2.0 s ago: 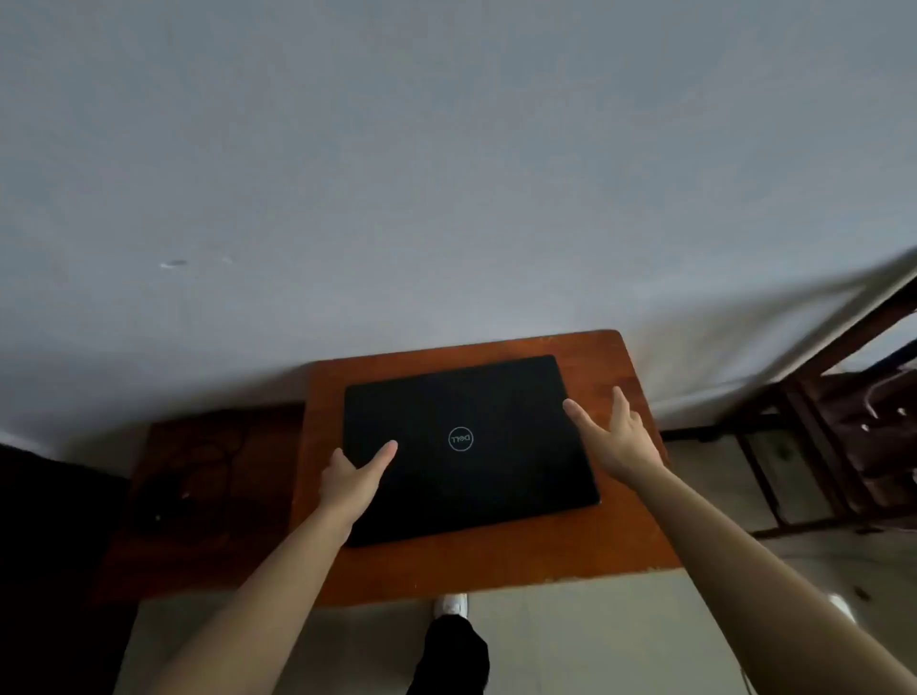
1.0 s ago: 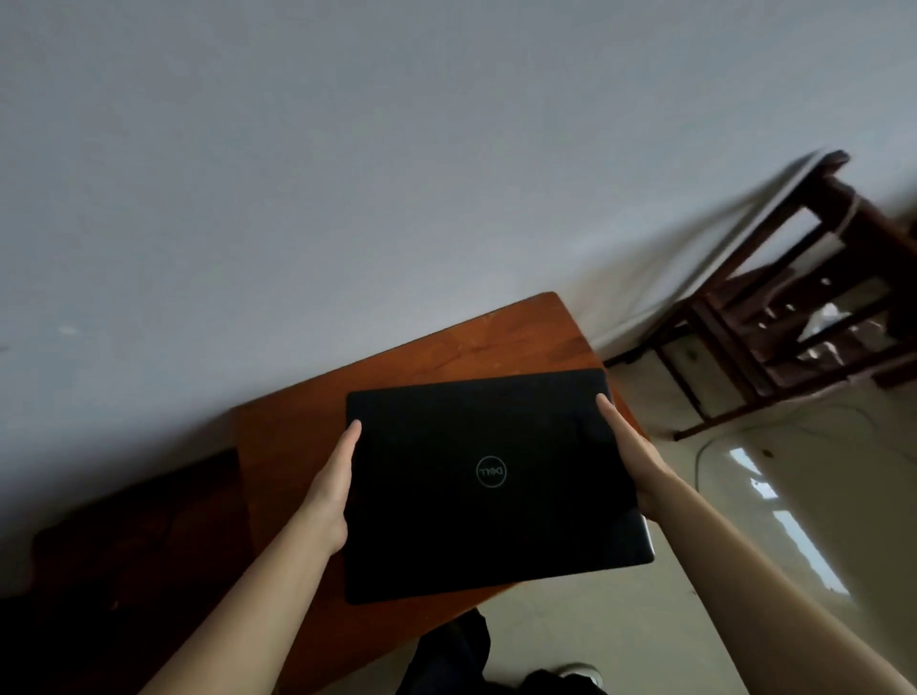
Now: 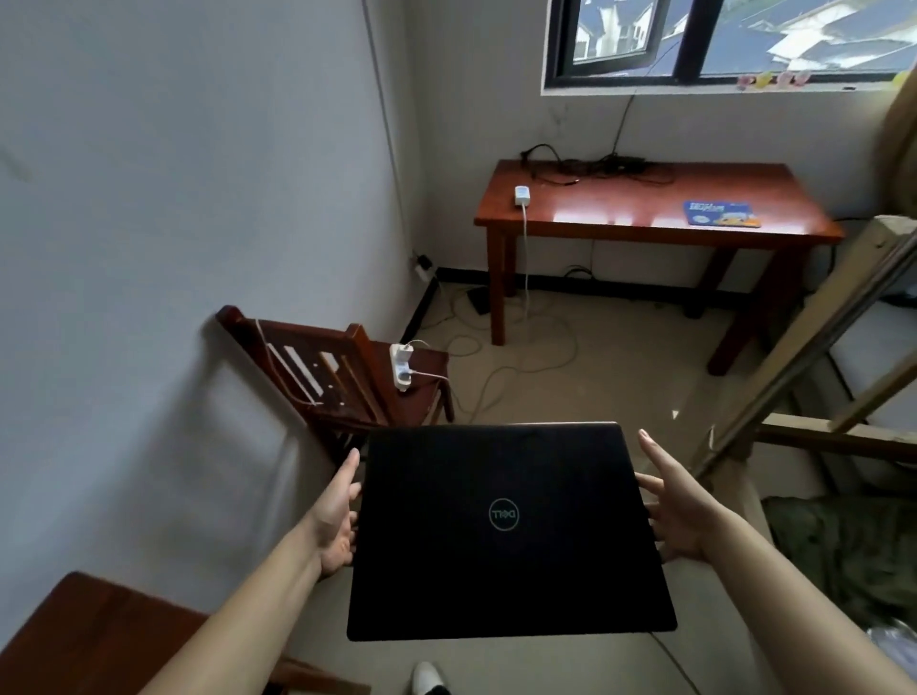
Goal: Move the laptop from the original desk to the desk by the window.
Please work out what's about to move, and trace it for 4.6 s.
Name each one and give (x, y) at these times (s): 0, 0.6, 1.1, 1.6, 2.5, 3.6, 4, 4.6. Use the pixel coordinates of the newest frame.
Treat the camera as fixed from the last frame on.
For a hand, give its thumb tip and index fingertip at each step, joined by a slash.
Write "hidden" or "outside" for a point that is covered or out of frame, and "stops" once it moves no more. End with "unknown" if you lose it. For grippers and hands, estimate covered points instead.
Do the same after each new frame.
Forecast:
black Dell laptop: (504, 526) (577, 322) (639, 229) (645, 178) (615, 188) (616, 197) (617, 199) (620, 190)
left hand: (360, 450)/(378, 483) (492, 264)/(515, 286) (575, 186)/(586, 212) (587, 148)/(592, 173) (580, 159)/(578, 187) (580, 162)/(566, 190) (583, 167)/(567, 193) (581, 168)/(566, 178)
right hand: (635, 432)/(615, 477) (679, 267)/(654, 309) (729, 185)/(696, 219) (713, 131)/(695, 164) (658, 156)/(646, 182) (655, 178)/(667, 197) (654, 186)/(671, 196) (646, 179)/(664, 174)

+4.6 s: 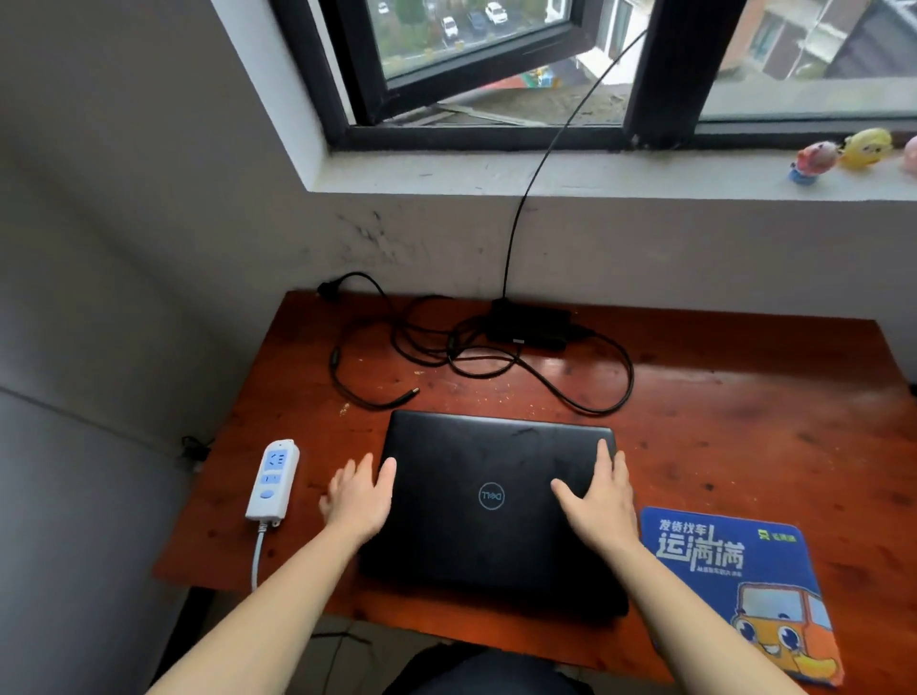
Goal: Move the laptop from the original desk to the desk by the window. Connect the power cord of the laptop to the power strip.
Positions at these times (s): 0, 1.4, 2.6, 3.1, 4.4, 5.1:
black laptop power cord with adapter: (458, 341) (434, 338) (437, 342) (441, 340) (456, 341) (415, 319)
left hand: (388, 456)/(367, 451) (355, 433)/(363, 426) (371, 426)/(378, 421) (368, 423)/(372, 422) (331, 412)/(322, 380) (294, 353)/(311, 369)
right hand: (555, 481)/(606, 442) (385, 490)/(438, 430) (386, 497)/(437, 432) (386, 495)/(437, 430) (370, 304)/(388, 292) (331, 312)/(327, 325)

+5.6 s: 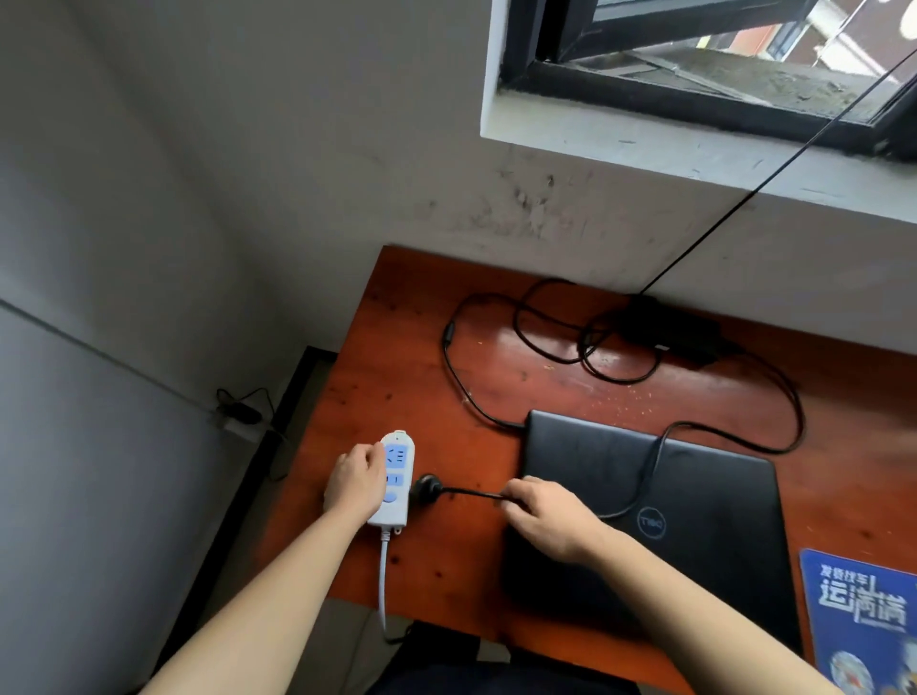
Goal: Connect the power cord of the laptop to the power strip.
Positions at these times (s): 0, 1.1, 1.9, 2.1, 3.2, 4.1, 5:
white power strip with blue sockets: (393, 479) (399, 478) (402, 458) (411, 462) (436, 466) (432, 458) (411, 485)
left hand: (375, 442)/(373, 453) (413, 512)/(385, 488) (413, 495)/(387, 442) (417, 497)/(398, 441) (413, 530)/(410, 477) (422, 500)/(407, 459) (398, 424)/(432, 491)
right hand: (502, 506)/(495, 502) (494, 482)/(483, 490) (463, 473)/(461, 480) (453, 483)/(465, 481) (468, 482)/(481, 481) (466, 466)/(479, 459) (452, 479)/(481, 489)

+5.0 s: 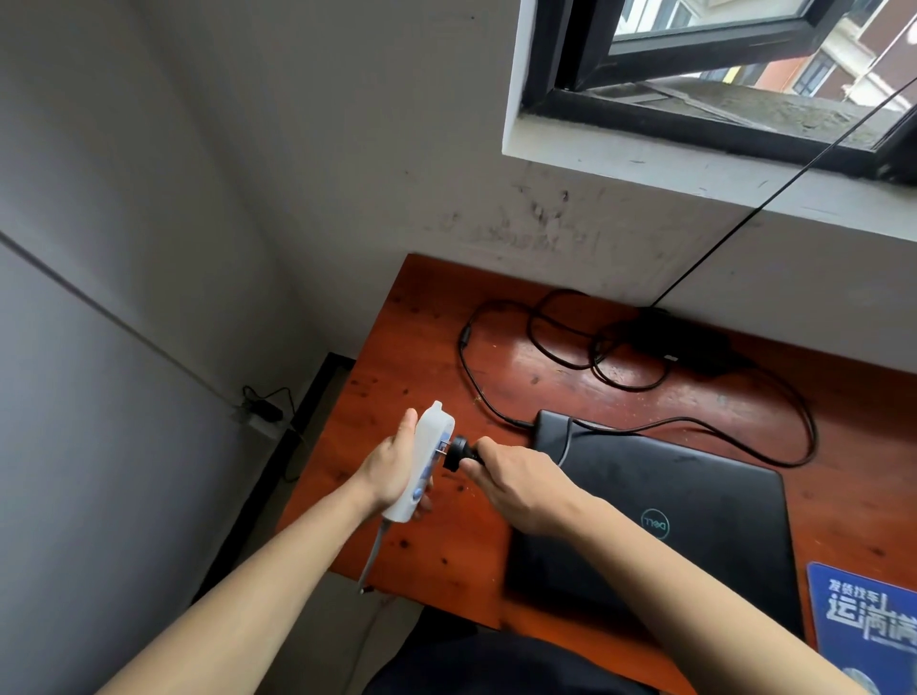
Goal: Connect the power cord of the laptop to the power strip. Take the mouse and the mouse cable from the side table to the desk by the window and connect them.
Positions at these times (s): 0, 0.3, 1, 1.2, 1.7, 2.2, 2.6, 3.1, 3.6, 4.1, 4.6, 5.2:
white power strip with blue sockets: (423, 461) (417, 457) (429, 441) (429, 445) (451, 429) (411, 419) (415, 422) (409, 437) (409, 437) (409, 437) hidden hidden
left hand: (414, 407)/(441, 472) (410, 405)/(434, 470) (420, 387)/(446, 446) (424, 388)/(444, 452) (456, 440)/(447, 451) (420, 430)/(395, 426) (417, 427)/(396, 419) (407, 357)/(370, 320) outside/(113, 663) unknown
right hand: (461, 459)/(488, 470) (458, 449)/(484, 459) (457, 429)/(485, 439) (459, 434)/(486, 446) (479, 428)/(489, 423) (526, 491)/(546, 438) (530, 492)/(547, 439) (563, 373)/(588, 318) (449, 433)/(448, 340) unknown

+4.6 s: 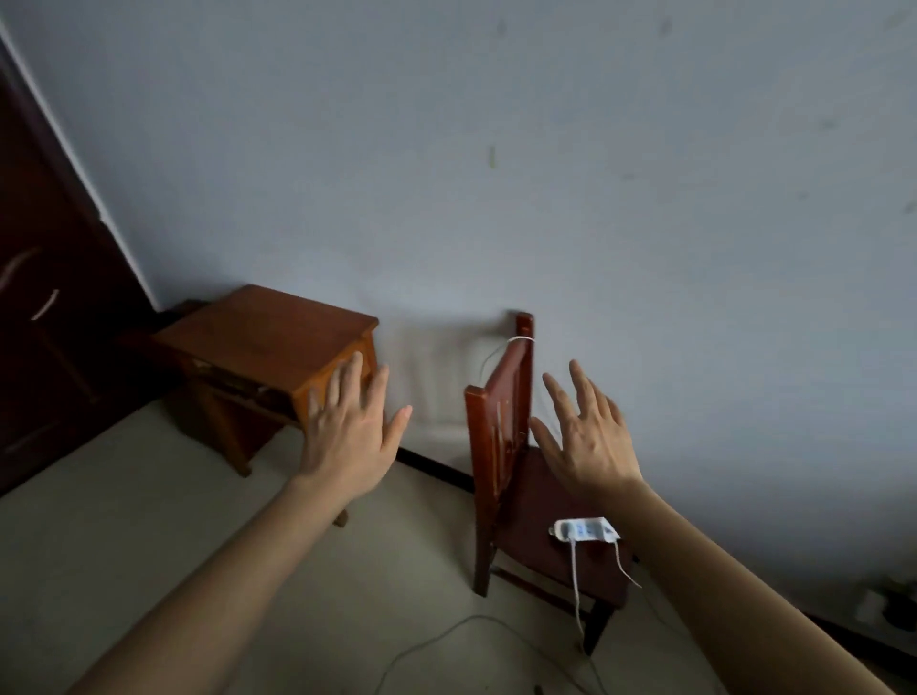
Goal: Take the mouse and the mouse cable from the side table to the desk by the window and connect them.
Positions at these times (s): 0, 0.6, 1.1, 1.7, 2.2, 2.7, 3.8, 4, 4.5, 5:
black computer mouse: hidden (165, 320) (165, 320) (165, 320) (165, 320) (165, 320) (155, 313) (151, 286) (140, 223) (97, 237)
thin black USB mouse cable: hidden hidden hidden (188, 327) (188, 327) (188, 327) (181, 315) (177, 295) (140, 251) (50, 293)
left hand: (405, 408)/(379, 373) (183, 309)/(153, 301) (45, 296)/(20, 294) (54, 260)/(40, 253) (85, 250)/(84, 241) (127, 280)/(139, 275) (146, 319)/(164, 307) (141, 294)/(159, 280) (128, 238)/(147, 212) (80, 259)/(107, 224)
right hand: (535, 416)/(550, 379) (271, 293)/(275, 273) (122, 288)/(121, 267) (123, 252)/(136, 240) (144, 250)/(152, 250) (154, 287)/(168, 289) (173, 318)/(176, 323) (170, 293)/(173, 298) (131, 231)/(133, 234) (36, 262)/(36, 256)

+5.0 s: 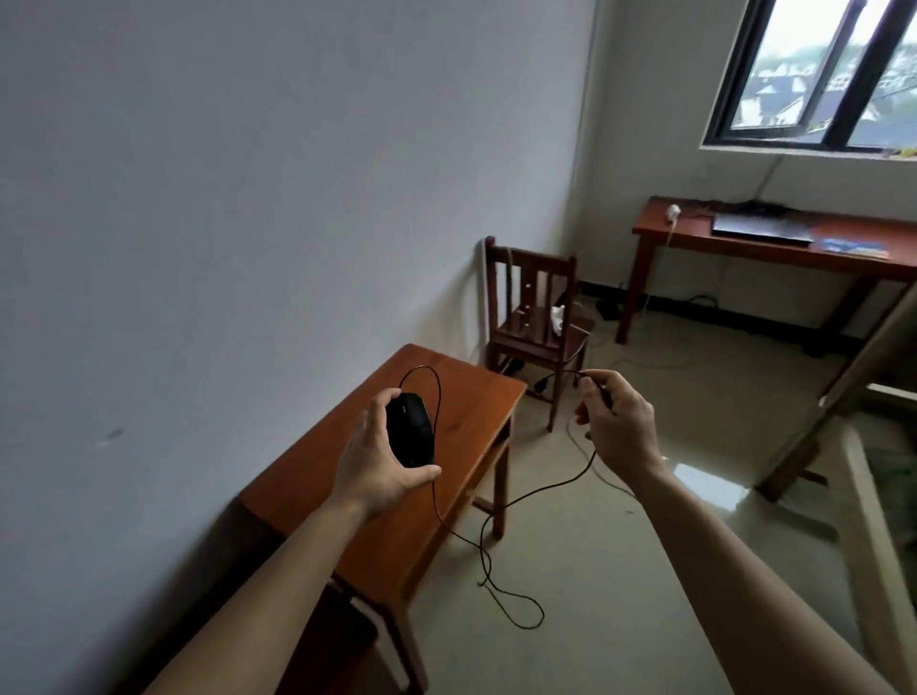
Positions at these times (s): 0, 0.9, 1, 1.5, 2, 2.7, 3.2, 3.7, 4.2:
black computer mouse: (408, 428) (684, 263) (699, 244) (765, 204) (798, 165) (867, 132) (892, 121) (861, 212) (857, 232)
thin black USB mouse cable: (490, 552) (721, 325) (727, 300) (797, 230) (823, 190) (885, 155) outside (901, 202) (892, 222)
left hand: (443, 470)/(401, 392) (694, 292)/(679, 248) (707, 271)/(695, 230) (768, 228)/(764, 196) (801, 186)/(796, 160) (868, 152)/(867, 128) (895, 138)/(883, 118) (867, 226)/(852, 216) (867, 242)/(844, 240)
right hand: (586, 381)/(576, 381) (797, 250)/(790, 246) (806, 232)/(801, 229) (851, 197)/(848, 192) (893, 155)/(889, 152) outside outside (901, 211)/(896, 211) (895, 237)/(888, 240)

